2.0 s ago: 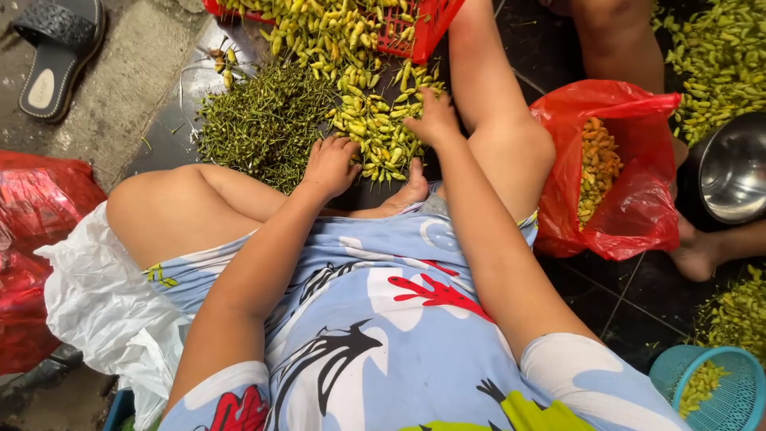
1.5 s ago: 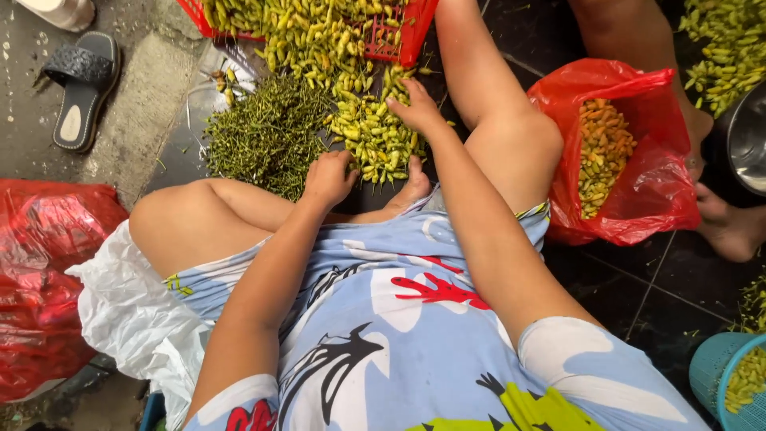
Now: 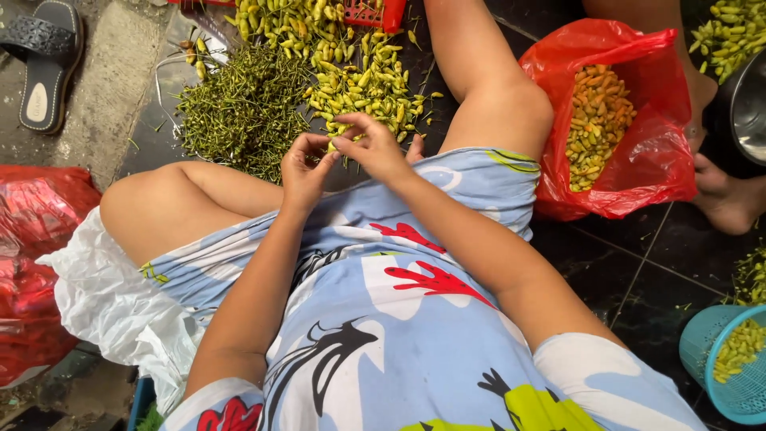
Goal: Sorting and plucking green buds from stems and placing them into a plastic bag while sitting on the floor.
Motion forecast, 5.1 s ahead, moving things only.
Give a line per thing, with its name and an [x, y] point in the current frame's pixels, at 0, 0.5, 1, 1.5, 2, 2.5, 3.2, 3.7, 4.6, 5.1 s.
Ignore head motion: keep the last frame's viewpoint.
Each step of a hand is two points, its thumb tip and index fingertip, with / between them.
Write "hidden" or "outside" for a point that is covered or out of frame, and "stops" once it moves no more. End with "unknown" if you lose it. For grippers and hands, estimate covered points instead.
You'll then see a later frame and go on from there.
handful of green chilies: [333, 146] [348, 152] [317, 147] [323, 141] [322, 142] [304, 144] [294, 147] [322, 143] [318, 140] [309, 147]
left hand: [339, 152]/[330, 141] [350, 157]/[348, 149] [327, 138]/[325, 136] [320, 133]/[327, 138] [325, 136]/[326, 136] [316, 133]/[314, 129] [304, 136]/[302, 133] [335, 135]/[334, 136] [329, 130]/[325, 124] [309, 130]/[311, 132]
right hand: [337, 143]/[339, 115] [346, 129]/[352, 141] [373, 115]/[385, 115] [341, 134]/[336, 134] [362, 122]/[367, 113] [352, 168]/[354, 166] [342, 132]/[338, 127] [336, 112]/[335, 118] [334, 132]/[340, 127] [358, 116]/[353, 114]

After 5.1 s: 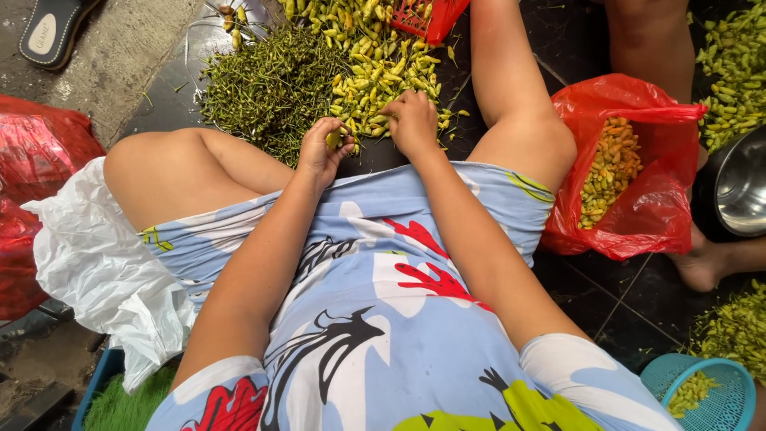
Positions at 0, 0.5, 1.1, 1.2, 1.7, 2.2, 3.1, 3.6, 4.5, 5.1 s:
left hand: [339, 121]/[340, 123] [357, 124]/[353, 121] [332, 110]/[340, 119] [330, 111]/[340, 125] [348, 123]/[346, 123] [344, 114]/[348, 115] [349, 123]/[351, 120] [352, 123]/[351, 119] [355, 125]/[357, 125] [360, 127]/[357, 123]
right hand: [390, 117]/[385, 114] [372, 116]/[377, 105] [365, 119]/[370, 104] [361, 124]/[368, 107] [349, 133]/[356, 131] [360, 115]/[357, 121] [352, 132]/[359, 136] [350, 136]/[362, 135] [358, 121]/[364, 128] [362, 112]/[369, 115]

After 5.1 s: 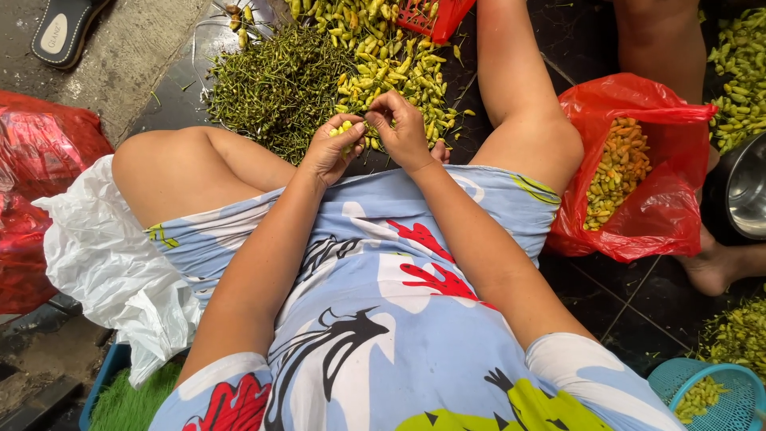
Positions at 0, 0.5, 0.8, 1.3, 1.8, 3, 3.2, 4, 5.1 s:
handful of green chilies: [342, 129] [343, 130] [343, 131] [347, 135] [332, 134] [339, 137] [344, 142] [342, 147] [336, 133]
left hand: [363, 125]/[360, 121] [367, 129]/[362, 126] [366, 129]/[361, 127] [371, 133]/[365, 133] [342, 114]/[339, 118] [351, 114]/[349, 120] [362, 123]/[362, 122] [350, 112]/[353, 117] [354, 120]/[350, 118]
right hand: [365, 109]/[371, 112] [370, 109]/[366, 122] [369, 112]/[369, 125] [368, 117]/[373, 110] [368, 142]/[377, 139] [395, 136]/[398, 129] [380, 114]/[385, 110] [383, 135]/[384, 120] [373, 138]/[373, 126]

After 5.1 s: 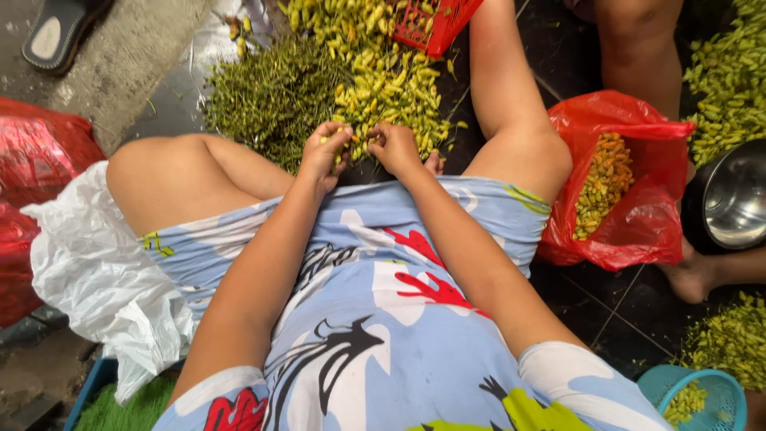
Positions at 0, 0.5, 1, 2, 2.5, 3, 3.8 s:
handful of green chilies: [334, 141] [332, 144] [346, 146] [346, 139] [324, 130] [379, 145] [388, 167]
left hand: [351, 129]/[347, 127] [353, 132]/[348, 127] [367, 140]/[360, 135] [366, 135]/[364, 131] [343, 121]/[339, 119] [398, 140]/[393, 128] [411, 109]/[427, 101]
right hand: [369, 148]/[369, 136] [372, 140]/[369, 133] [368, 132]/[369, 135] [375, 139]/[376, 118] [344, 172]/[344, 170] [386, 120]/[375, 116] [383, 136]/[370, 138]

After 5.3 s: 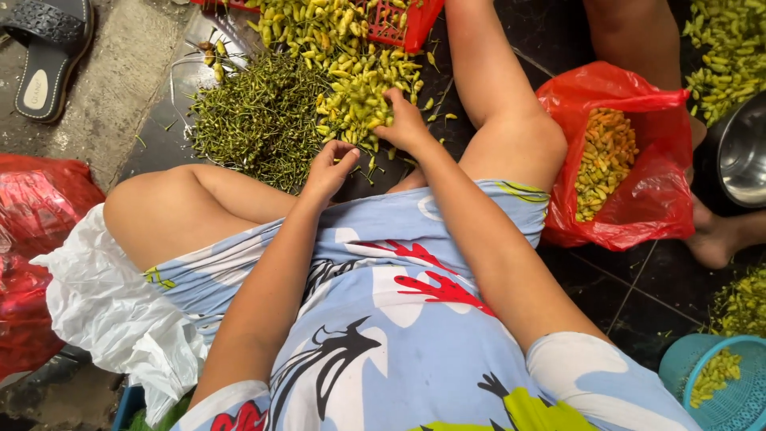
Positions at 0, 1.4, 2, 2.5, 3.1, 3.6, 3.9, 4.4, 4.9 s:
left hand: [360, 150]/[355, 147] [378, 258]/[370, 244] [385, 287]/[383, 274] [375, 281]/[376, 270] [377, 278]/[383, 262] [409, 301]/[412, 287] [393, 267]/[404, 255] [372, 190]/[378, 184] [371, 206]/[382, 191]
right hand: [375, 126]/[384, 94] [526, 204]/[537, 191] [527, 233]/[538, 218] [527, 239]/[540, 224] [576, 268]/[615, 245] [453, 121]/[485, 112] [365, 219]/[398, 205] [431, 150]/[442, 100] [387, 109]/[385, 101]

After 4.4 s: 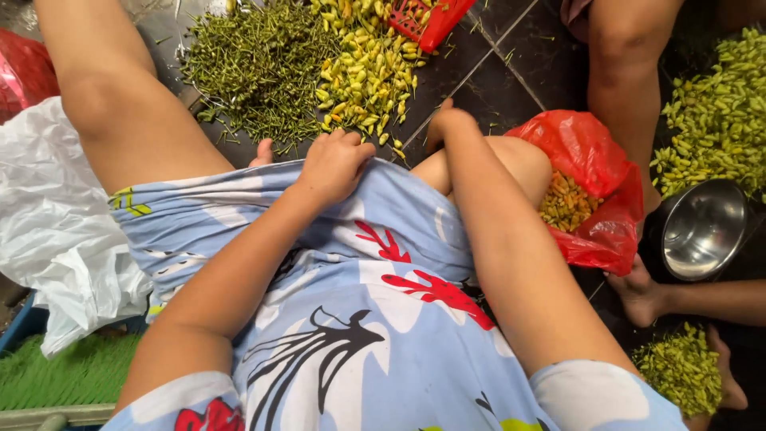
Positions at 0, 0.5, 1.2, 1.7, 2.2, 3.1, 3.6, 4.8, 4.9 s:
single green chili: hidden hidden hidden [438, 81] [339, 121] [327, 105] [325, 104] [346, 102] [343, 108]
left hand: [364, 162]/[372, 159] [358, 179]/[372, 169] [374, 166]/[372, 144] [393, 145]/[389, 141] [348, 132]/[340, 123] [344, 98]/[341, 92] [342, 100]/[339, 97] [366, 100]/[361, 95] [363, 108]/[359, 103]
right hand: [428, 145]/[450, 103] [398, 92]/[399, 84] [371, 70]/[363, 51] [431, 90]/[431, 72] [338, 114]/[348, 122] [359, 77]/[364, 73] [363, 74]/[367, 75] [364, 91]/[365, 92] [363, 97]/[364, 98]

